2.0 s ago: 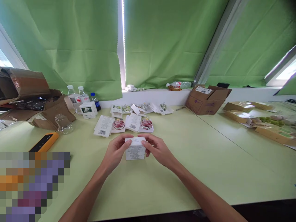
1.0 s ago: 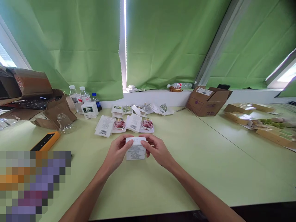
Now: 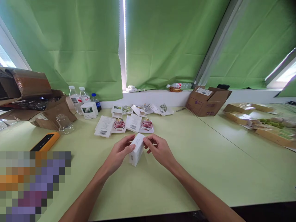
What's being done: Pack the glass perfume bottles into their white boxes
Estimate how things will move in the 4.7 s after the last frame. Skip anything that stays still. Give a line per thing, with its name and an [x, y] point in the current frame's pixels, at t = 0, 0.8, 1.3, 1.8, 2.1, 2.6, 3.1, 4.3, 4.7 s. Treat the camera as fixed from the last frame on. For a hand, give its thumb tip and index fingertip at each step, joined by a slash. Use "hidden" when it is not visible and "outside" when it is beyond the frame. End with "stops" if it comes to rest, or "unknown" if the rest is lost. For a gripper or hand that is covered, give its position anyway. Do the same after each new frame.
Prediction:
white perfume box with yellow flower picture: [137, 149] [134, 146] [134, 145] [135, 143] [136, 142] [136, 142] [132, 142] [100, 140] [90, 142]
left hand: [135, 144]/[138, 135] [139, 153]/[130, 134] [136, 149]/[128, 133] [131, 143]/[129, 133] [130, 142]/[129, 132] [130, 144]/[132, 133] [132, 145]/[134, 134] [107, 147]/[108, 134] [91, 147]/[95, 134]
right hand: [145, 139]/[144, 144] [140, 158]/[135, 145] [138, 154]/[136, 146] [144, 145]/[142, 133] [145, 143]/[142, 130] [145, 144]/[140, 136] [141, 153]/[136, 140] [144, 151]/[139, 149] [143, 152]/[138, 150]

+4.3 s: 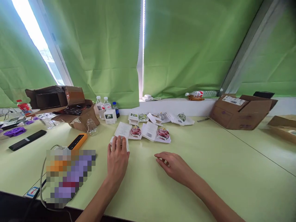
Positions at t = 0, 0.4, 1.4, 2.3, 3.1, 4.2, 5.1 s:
white perfume box with yellow flower picture: [119, 144] [111, 145] [105, 129] [110, 117] stops
white perfume box with pink flower picture: [150, 131] [150, 131] [150, 131] [150, 131] [150, 131] [150, 131] [150, 151]
round pink glass perfume bottle: [163, 134] [163, 134] [163, 134] [163, 134] [163, 134] [163, 134] [167, 150]
flat white cardboard insert: [160, 140] [160, 140] [160, 140] [160, 140] [160, 140] [161, 141] [161, 157]
left hand: [125, 151]/[126, 139] [112, 150]/[116, 138] [106, 134]/[109, 124] [110, 123]/[111, 114] [145, 136]/[143, 141] [151, 153]/[150, 157] [142, 144]/[140, 144]
right hand: [160, 160]/[155, 158] [159, 161]/[154, 159] [158, 165]/[153, 164] [158, 166]/[156, 169] [160, 160]/[156, 159] [162, 149]/[163, 149] [165, 168]/[173, 175]

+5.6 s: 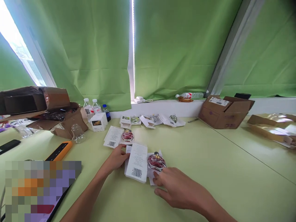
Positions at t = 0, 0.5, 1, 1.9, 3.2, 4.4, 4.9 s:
white perfume box with pink flower picture: [137, 162] [133, 163] [133, 163] [137, 161] [141, 161] [153, 167] [143, 171]
round pink glass perfume bottle: [156, 162] [153, 165] [152, 164] [153, 150] [159, 143] stops
flat white cardboard insert: [151, 173] [147, 175] [150, 176] [152, 171] [154, 168] [142, 173] [159, 184]
left hand: [131, 153]/[129, 147] [130, 156]/[129, 147] [132, 156]/[131, 150] [132, 155]/[132, 147] [133, 153]/[129, 144] [132, 160]/[129, 155] [138, 153]/[137, 163]
right hand: [158, 190]/[166, 194] [157, 192]/[162, 197] [156, 169]/[164, 167] [155, 152]/[156, 151] [162, 143]/[161, 145] [152, 161]/[155, 153] [150, 164]/[148, 156]

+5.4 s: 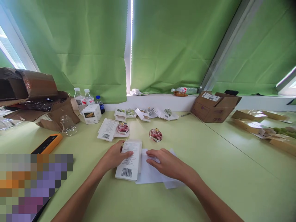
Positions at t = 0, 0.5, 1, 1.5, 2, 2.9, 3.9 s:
white perfume box with pink flower picture: [129, 160] [131, 161] [131, 152] [133, 141] [141, 143] stops
flat white cardboard insert: [154, 171] [167, 160] [173, 159] stops
left hand: [133, 152]/[130, 145] [132, 148]/[127, 153] [135, 147]/[132, 141] [134, 140]/[132, 133] [141, 147]/[143, 136] [135, 140]/[139, 138] [135, 141]/[134, 138]
right hand: [150, 160]/[146, 155] [147, 155]/[150, 163] [145, 153]/[143, 151] [146, 148]/[142, 141] [140, 158]/[138, 138] [149, 145]/[145, 134] [152, 143]/[148, 150]

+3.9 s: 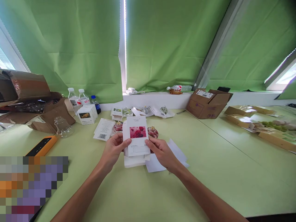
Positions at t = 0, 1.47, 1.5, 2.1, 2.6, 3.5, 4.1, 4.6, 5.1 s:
white perfume box with pink flower picture: [136, 141] [131, 147] [132, 147] [134, 148] [134, 148] [139, 141] [136, 139] stops
left hand: [131, 139]/[130, 137] [136, 146]/[132, 130] [137, 146]/[131, 129] [139, 149]/[129, 129] [137, 145]/[132, 131] [142, 154]/[131, 131] [139, 153]/[127, 128] [134, 154]/[129, 128] [139, 154]/[129, 129]
right hand: [147, 140]/[144, 148] [138, 151]/[132, 143] [137, 153]/[131, 143] [136, 159]/[131, 144] [137, 162]/[131, 144] [142, 155]/[137, 138] [143, 148]/[137, 136] [141, 151]/[136, 145] [143, 147]/[138, 141]

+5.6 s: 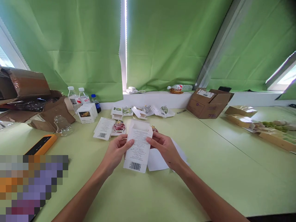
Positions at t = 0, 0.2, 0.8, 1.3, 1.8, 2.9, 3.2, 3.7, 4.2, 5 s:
white perfume box with pink flower picture: [138, 146] [138, 147] [139, 147] [140, 149] [143, 157] [133, 141] [135, 143] [135, 148] [137, 137] [136, 132]
left hand: [134, 139]/[135, 136] [135, 140]/[135, 137] [135, 139]/[135, 135] [135, 141]/[130, 129] [138, 149]/[134, 131] [128, 135]/[124, 125] [129, 136]/[133, 128] [134, 140]/[136, 132] [131, 138]/[128, 127] [135, 146]/[129, 126]
right hand: [149, 138]/[143, 131] [148, 138]/[143, 132] [150, 137]/[148, 128] [150, 137]/[149, 127] [147, 143]/[147, 132] [144, 144]/[143, 132] [143, 144]/[141, 132] [139, 154]/[136, 134] [149, 137]/[144, 129] [145, 146]/[146, 125]

